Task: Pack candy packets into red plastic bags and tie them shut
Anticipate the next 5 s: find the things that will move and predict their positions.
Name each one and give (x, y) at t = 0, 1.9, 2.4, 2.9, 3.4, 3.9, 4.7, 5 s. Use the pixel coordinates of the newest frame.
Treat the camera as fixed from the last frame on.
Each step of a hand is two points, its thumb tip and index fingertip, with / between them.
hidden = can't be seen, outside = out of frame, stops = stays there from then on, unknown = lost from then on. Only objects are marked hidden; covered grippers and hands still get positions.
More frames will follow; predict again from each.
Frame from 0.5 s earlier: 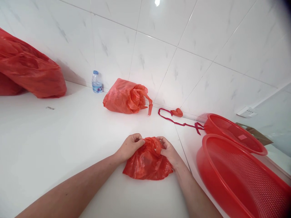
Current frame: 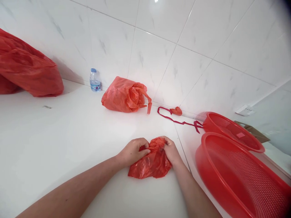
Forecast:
small red plastic bag of candy packets: (151, 161) (145, 142) (86, 114) (61, 105) (51, 112) stops
empty red plastic bag with torn handle: hidden hidden hidden hidden (146, 102) (145, 101) (157, 106) (158, 108)
left hand: (148, 150)/(147, 152) (137, 145)/(142, 137) (75, 118)/(80, 112) (60, 108)/(44, 101) (101, 111)/(92, 96) (127, 110)/(120, 93) (123, 110)/(122, 96) (123, 110)/(122, 96)
right hand: (159, 144)/(157, 141) (157, 140)/(158, 136) (154, 141)/(154, 138) (147, 129)/(150, 123) (140, 114)/(141, 107) (136, 105)/(139, 97) (149, 106)/(149, 106) (153, 112)/(153, 112)

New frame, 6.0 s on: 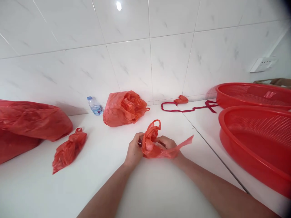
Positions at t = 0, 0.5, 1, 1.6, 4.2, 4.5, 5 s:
empty red plastic bag with torn handle: (152, 144) (155, 138) (161, 132) (161, 144) (160, 149) (159, 149) (156, 148)
left hand: (148, 146)/(148, 137) (140, 143)/(144, 139) (135, 138)/(136, 137) (143, 146)/(148, 140) (157, 163)/(154, 141) (151, 160)/(149, 140) (155, 153)/(157, 145)
right hand: (154, 144)/(153, 144) (168, 134)/(168, 134) (181, 125)/(181, 125) (174, 126)/(175, 130) (167, 158)/(164, 139) (169, 154)/(164, 138) (162, 142)/(158, 139)

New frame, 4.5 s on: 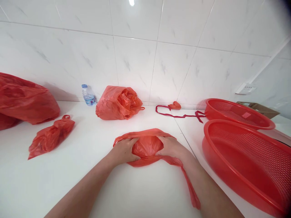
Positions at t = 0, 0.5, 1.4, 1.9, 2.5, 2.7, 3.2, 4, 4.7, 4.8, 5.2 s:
empty red plastic bag with torn handle: (147, 147) (144, 146) (141, 156) (143, 153) (141, 151) (142, 153) (145, 145) (156, 157) (152, 163) (152, 163) (150, 155)
left hand: (138, 157)/(139, 137) (143, 150)/(146, 143) (137, 147)/(138, 137) (137, 143)/(141, 138) (130, 138)/(121, 130) (130, 147)/(127, 134) (129, 135)/(130, 128) (149, 155)/(151, 154) (148, 161)/(154, 147) (147, 162)/(152, 147) (145, 156)/(148, 150)
right hand: (156, 152)/(154, 137) (151, 141)/(148, 137) (147, 144)/(143, 146) (147, 148)/(149, 135) (146, 145)/(140, 143) (138, 158)/(136, 145) (141, 154)/(139, 141) (153, 140)/(147, 141) (153, 147)/(150, 143) (153, 145)/(151, 143) (155, 139)/(155, 131)

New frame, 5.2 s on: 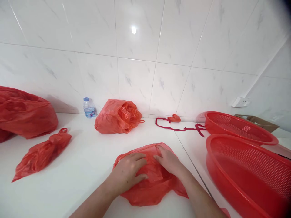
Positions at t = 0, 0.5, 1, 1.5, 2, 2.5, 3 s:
empty red plastic bag with torn handle: (151, 176) (147, 176) (144, 169) (143, 164) (145, 169) (143, 167) (141, 167)
left hand: (145, 177)/(148, 169) (134, 158)/(135, 149) (127, 150)/(127, 146) (152, 173)/(163, 166) (132, 153)/(135, 146) (117, 144)/(120, 148) (120, 147)/(121, 149)
right hand: (155, 155)/(155, 146) (158, 152)/(154, 154) (170, 141)/(168, 144) (164, 154)/(164, 148) (172, 144)/(168, 149) (175, 144)/(172, 144) (181, 141)/(177, 141)

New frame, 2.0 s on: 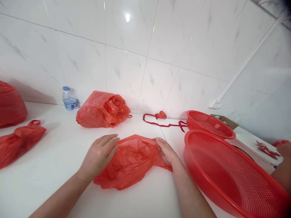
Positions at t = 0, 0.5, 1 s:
left hand: (116, 147)/(120, 140) (102, 138)/(104, 142) (104, 141)/(106, 144)
right hand: (156, 138)/(153, 143) (159, 138)/(157, 139) (164, 136)/(161, 136)

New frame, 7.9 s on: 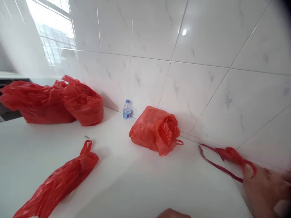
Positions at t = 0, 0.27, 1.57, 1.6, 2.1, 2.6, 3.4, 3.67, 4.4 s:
small red plastic bag of candy packets: (59, 183) (59, 183) outside outside (189, 210) (187, 202) (181, 204) (184, 212) (187, 213)

